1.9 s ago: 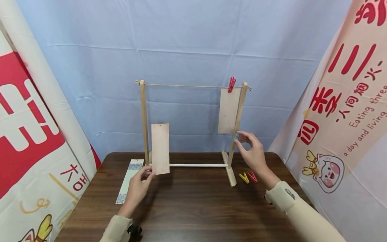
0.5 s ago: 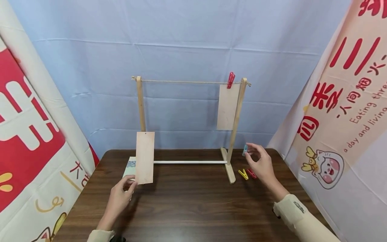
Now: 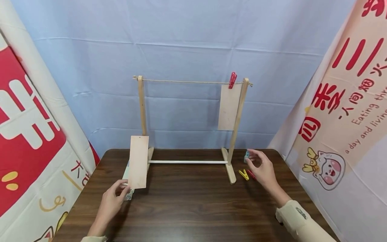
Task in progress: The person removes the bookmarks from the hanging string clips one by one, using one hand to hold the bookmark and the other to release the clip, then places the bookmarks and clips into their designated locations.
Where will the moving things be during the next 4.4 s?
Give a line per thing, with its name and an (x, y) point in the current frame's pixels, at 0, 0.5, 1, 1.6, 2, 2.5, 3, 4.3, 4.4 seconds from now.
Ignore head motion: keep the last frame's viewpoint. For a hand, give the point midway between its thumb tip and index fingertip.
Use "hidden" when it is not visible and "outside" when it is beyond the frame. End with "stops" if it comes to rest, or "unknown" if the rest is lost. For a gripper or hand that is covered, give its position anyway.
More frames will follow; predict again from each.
pale wooden bookmark: (138, 162) (133, 162) (130, 164) (129, 168) (130, 172) (131, 174) (131, 176) stops
blue clothespin: (247, 156) (249, 159) (250, 163) (250, 168) (250, 174) (251, 178) (252, 180) stops
left hand: (135, 183) (128, 186) (122, 188) (119, 192) (119, 194) (119, 196) stops
right hand: (251, 155) (254, 159) (254, 163) (254, 169) (254, 173) (254, 178) (253, 179) stops

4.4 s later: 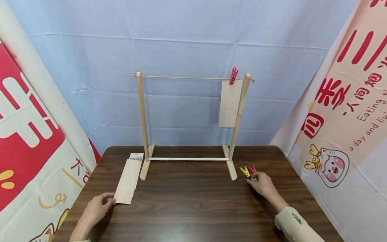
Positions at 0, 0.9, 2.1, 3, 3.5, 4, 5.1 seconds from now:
pale wooden bookmark: (128, 180) (129, 180) (122, 192) stops
left hand: (120, 196) (120, 197) (124, 189) (138, 176) (145, 169) (153, 163) (168, 154)
right hand: (254, 179) (254, 179) (253, 172) (250, 159) (248, 153) (248, 146) (251, 126)

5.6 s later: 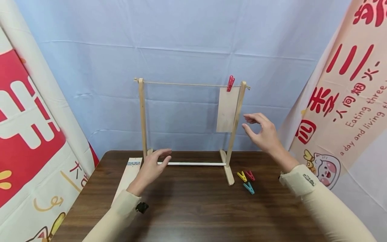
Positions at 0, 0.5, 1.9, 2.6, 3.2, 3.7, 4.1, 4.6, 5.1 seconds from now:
left hand: (176, 154) (182, 148) (201, 139) (208, 134) (215, 133) (219, 133) (222, 132) (223, 133) (224, 136)
right hand: (248, 121) (248, 112) (246, 94) (243, 86) (241, 81) (238, 80) stops

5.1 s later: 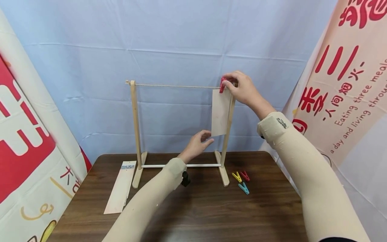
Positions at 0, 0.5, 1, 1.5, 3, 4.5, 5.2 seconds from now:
pale wooden bookmark: (220, 112) (222, 114) (222, 115) (221, 114) (211, 117) (192, 122) (180, 125)
red clothespin: (223, 85) (223, 85) (222, 84) (222, 84) (222, 85) (226, 99) (226, 110)
left hand: (217, 137) (220, 138) (220, 139) (219, 136) (209, 140) (191, 145) (181, 147)
right hand: (227, 80) (227, 80) (227, 81) (228, 81) (228, 83) (231, 99) (232, 111)

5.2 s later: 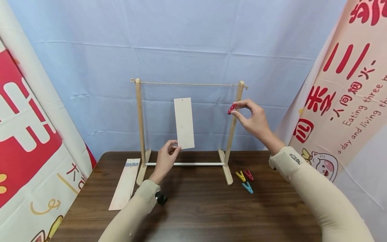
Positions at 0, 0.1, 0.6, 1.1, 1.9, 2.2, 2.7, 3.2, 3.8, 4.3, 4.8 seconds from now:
pale wooden bookmark: (184, 123) (183, 124) (177, 126) (173, 130) (166, 138) (163, 141) (160, 147) (152, 153) (140, 162) (133, 166) (125, 171)
red clothespin: (232, 109) (232, 112) (231, 121) (232, 128) (237, 140) (239, 145) (239, 150) (242, 157) (246, 163) (250, 168) (254, 173)
left hand: (185, 146) (184, 146) (177, 149) (173, 152) (165, 160) (163, 164) (158, 169) (150, 175) (136, 184) (128, 188) (121, 194)
right hand: (237, 109) (238, 111) (238, 120) (237, 127) (241, 140) (243, 145) (243, 150) (245, 158) (249, 164) (253, 168) (257, 173)

